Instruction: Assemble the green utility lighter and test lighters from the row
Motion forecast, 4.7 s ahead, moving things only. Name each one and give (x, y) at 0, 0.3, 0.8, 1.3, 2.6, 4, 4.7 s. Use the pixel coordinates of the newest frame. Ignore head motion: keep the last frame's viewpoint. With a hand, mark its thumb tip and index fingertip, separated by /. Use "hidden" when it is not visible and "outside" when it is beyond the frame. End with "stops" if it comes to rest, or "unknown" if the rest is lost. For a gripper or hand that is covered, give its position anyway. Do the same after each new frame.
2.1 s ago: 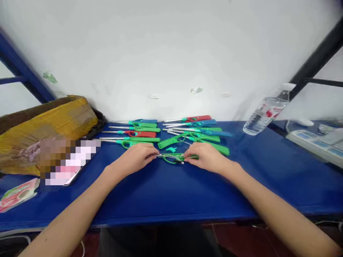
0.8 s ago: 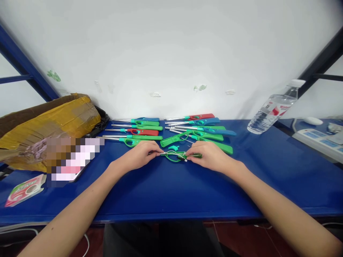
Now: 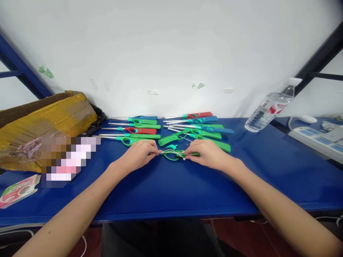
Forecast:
left hand: (158, 153)/(160, 157) (159, 152)/(158, 157) (158, 151)/(163, 152) (157, 152)/(161, 153) (158, 154)/(162, 154) (168, 154)/(172, 150) (169, 155)/(173, 154)
right hand: (188, 157)/(185, 158) (187, 157)/(185, 158) (187, 157)/(185, 158) (187, 157)/(185, 158) (188, 156)/(184, 157) (188, 153)/(184, 156) (188, 151)/(182, 149)

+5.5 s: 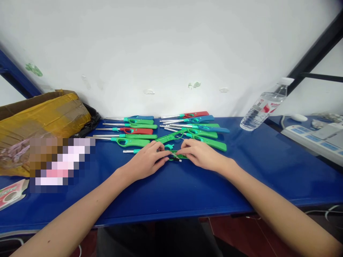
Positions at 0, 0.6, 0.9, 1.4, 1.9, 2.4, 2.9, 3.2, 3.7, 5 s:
left hand: (167, 159)/(172, 155) (166, 157)/(169, 154) (167, 158)/(169, 154) (167, 159)/(169, 154) (167, 159)/(172, 155) (168, 159)/(172, 154) (163, 156)/(167, 152) (161, 156)/(164, 153) (158, 152)/(160, 153) (158, 153)/(160, 153)

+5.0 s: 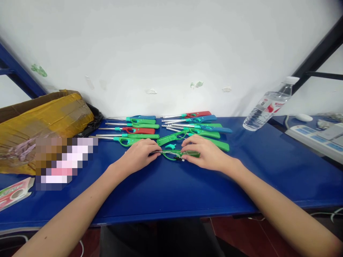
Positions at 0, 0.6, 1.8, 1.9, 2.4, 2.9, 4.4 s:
left hand: (160, 153)/(162, 153) (161, 153)/(163, 153) (162, 153)/(163, 151) (163, 151)/(164, 148) (169, 147)/(175, 148) (170, 141)/(175, 141) (166, 149)/(168, 145)
right hand: (183, 157)/(182, 155) (181, 154)/(177, 153) (182, 153)/(177, 151) (182, 152)/(177, 151) (182, 154)/(177, 153) (181, 152)/(175, 148) (181, 152)/(176, 149)

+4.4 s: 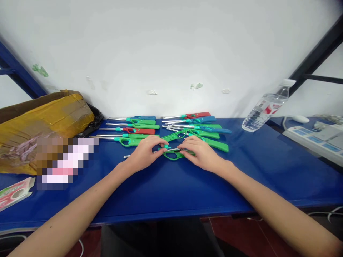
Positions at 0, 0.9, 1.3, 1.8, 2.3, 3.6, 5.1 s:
small teal trigger piece: (166, 147) (171, 153) (171, 152) (169, 148) (166, 151) (171, 153) (175, 152)
left hand: (166, 149)/(168, 145) (171, 155)/(175, 153) (171, 153)/(174, 151) (168, 149)/(171, 147) (167, 153)/(170, 151) (168, 152)/(170, 152) (170, 150)/(171, 151)

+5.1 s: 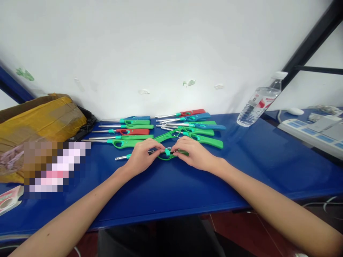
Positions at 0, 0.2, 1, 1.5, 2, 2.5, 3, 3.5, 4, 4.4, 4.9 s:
right hand: (174, 154)/(171, 154) (175, 152)/(168, 145) (174, 152)/(174, 150) (176, 152)/(172, 152) (175, 153)/(171, 153) (174, 155)/(171, 155) (173, 157)/(172, 157) stops

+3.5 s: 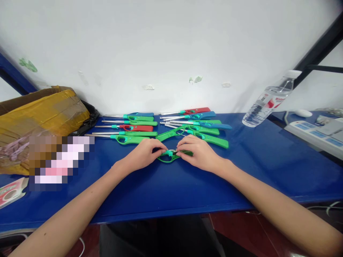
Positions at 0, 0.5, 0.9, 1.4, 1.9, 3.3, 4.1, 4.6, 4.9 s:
open green utility lighter: (166, 156) (167, 156) (166, 156) (167, 156) (167, 156) (168, 154) (169, 150) stops
left hand: (164, 151)/(169, 153) (167, 150)/(167, 153) (165, 152)/(169, 153) (166, 153)/(169, 154) (166, 161)/(170, 154) (168, 162)/(172, 153) (166, 155)/(172, 151) stops
right hand: (178, 153)/(177, 153) (178, 154)/(177, 154) (178, 154)/(176, 155) (178, 154)/(176, 155) (179, 154)/(177, 156) (185, 156)/(178, 157) (184, 153)/(178, 146) (185, 150)/(181, 145) (183, 153)/(179, 147)

